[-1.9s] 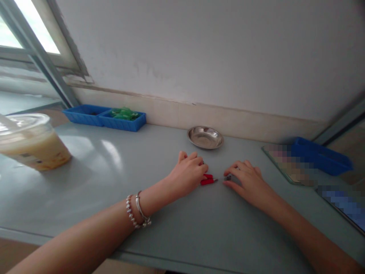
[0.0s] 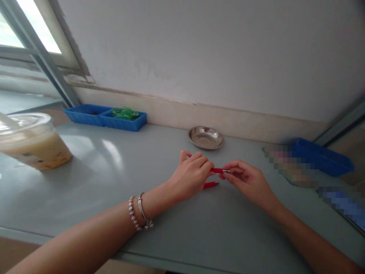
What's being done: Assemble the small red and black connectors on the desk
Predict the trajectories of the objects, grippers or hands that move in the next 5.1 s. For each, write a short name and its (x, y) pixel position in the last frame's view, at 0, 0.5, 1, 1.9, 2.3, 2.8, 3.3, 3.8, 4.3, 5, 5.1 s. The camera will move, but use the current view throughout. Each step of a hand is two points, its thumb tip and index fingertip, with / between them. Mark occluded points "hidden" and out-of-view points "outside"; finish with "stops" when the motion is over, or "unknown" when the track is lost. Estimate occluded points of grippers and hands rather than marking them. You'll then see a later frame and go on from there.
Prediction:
right hand: (223, 175)/(224, 171) (223, 173)/(222, 175) (223, 175)/(224, 174) (223, 177)/(222, 174) (224, 175)/(222, 174) (223, 176)/(223, 178) (225, 174)/(225, 175) (225, 175)/(226, 180) (225, 174)/(226, 181) (223, 178)/(224, 176) (224, 177)/(225, 178)

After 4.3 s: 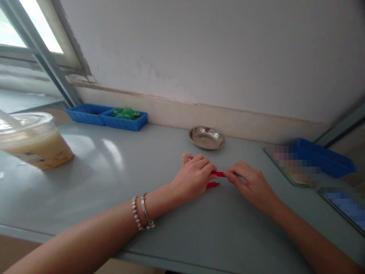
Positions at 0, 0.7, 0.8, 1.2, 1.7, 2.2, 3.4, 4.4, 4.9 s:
red connector sleeve: (219, 174) (219, 173) (219, 174) (219, 174) (218, 175) (211, 177) (210, 180) stops
red connector sleeve: hidden hidden hidden hidden hidden hidden hidden (204, 170) (211, 167)
metal plug tip: (229, 173) (229, 174) (229, 174) (228, 174) (227, 175) (218, 178) (217, 181) stops
left hand: (217, 175)/(213, 175) (217, 174)/(213, 174) (217, 174)/(212, 174) (216, 175)/(212, 176) (216, 176)/(211, 175) (210, 177)/(206, 177) (206, 169)/(203, 172) (201, 168)/(201, 171) (206, 167)/(207, 169)
right hand: (226, 174)/(227, 182) (223, 179)/(225, 176) (225, 177)/(226, 178) (224, 175)/(227, 184) (222, 179)/(223, 181) (228, 181)/(227, 178) (230, 176)/(231, 175) (228, 176)/(227, 177) (227, 174)/(224, 173)

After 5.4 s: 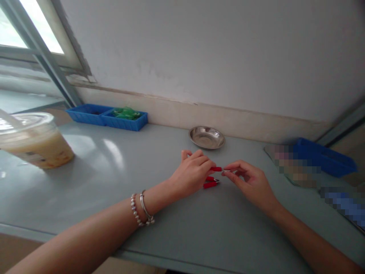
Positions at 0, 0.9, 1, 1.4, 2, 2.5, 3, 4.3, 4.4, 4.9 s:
right hand: (225, 172)/(225, 171) (224, 174)/(222, 172) (224, 174)/(223, 171) (225, 175)/(224, 174) (224, 173)/(222, 174) (226, 175)/(223, 174) (225, 172)/(223, 176) (224, 175)/(224, 179) (224, 174)/(224, 181) (224, 174)/(223, 176)

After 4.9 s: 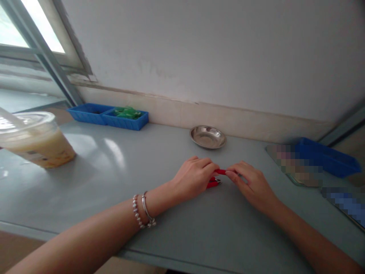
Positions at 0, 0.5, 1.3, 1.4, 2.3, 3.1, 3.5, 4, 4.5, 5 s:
black connector sleeve: hidden hidden (204, 166) (204, 166) (205, 166) (209, 162) (209, 162) (210, 163) (213, 164) (220, 170)
left hand: (215, 174)/(217, 172) (213, 174)/(217, 172) (201, 161)/(203, 156) (199, 161)/(200, 157) (199, 166)/(201, 167) (205, 164)/(204, 163) (205, 164)/(205, 164) (205, 165)/(205, 165) (208, 168)/(208, 166) (215, 176)/(215, 173)
right hand: (226, 174)/(225, 176) (224, 175)/(225, 173) (226, 175)/(225, 175) (226, 176)/(225, 175) (226, 179)/(223, 174) (235, 177)/(228, 172) (237, 176)/(229, 175) (240, 175)/(230, 176) (241, 168)/(233, 166) (228, 171)/(228, 171)

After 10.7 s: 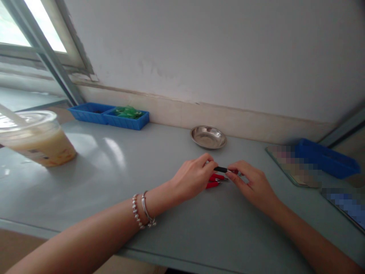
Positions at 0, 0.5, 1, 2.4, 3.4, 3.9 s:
left hand: (211, 171)/(215, 169) (218, 187)/(210, 164) (214, 186)/(214, 173) (212, 173)/(212, 170) stops

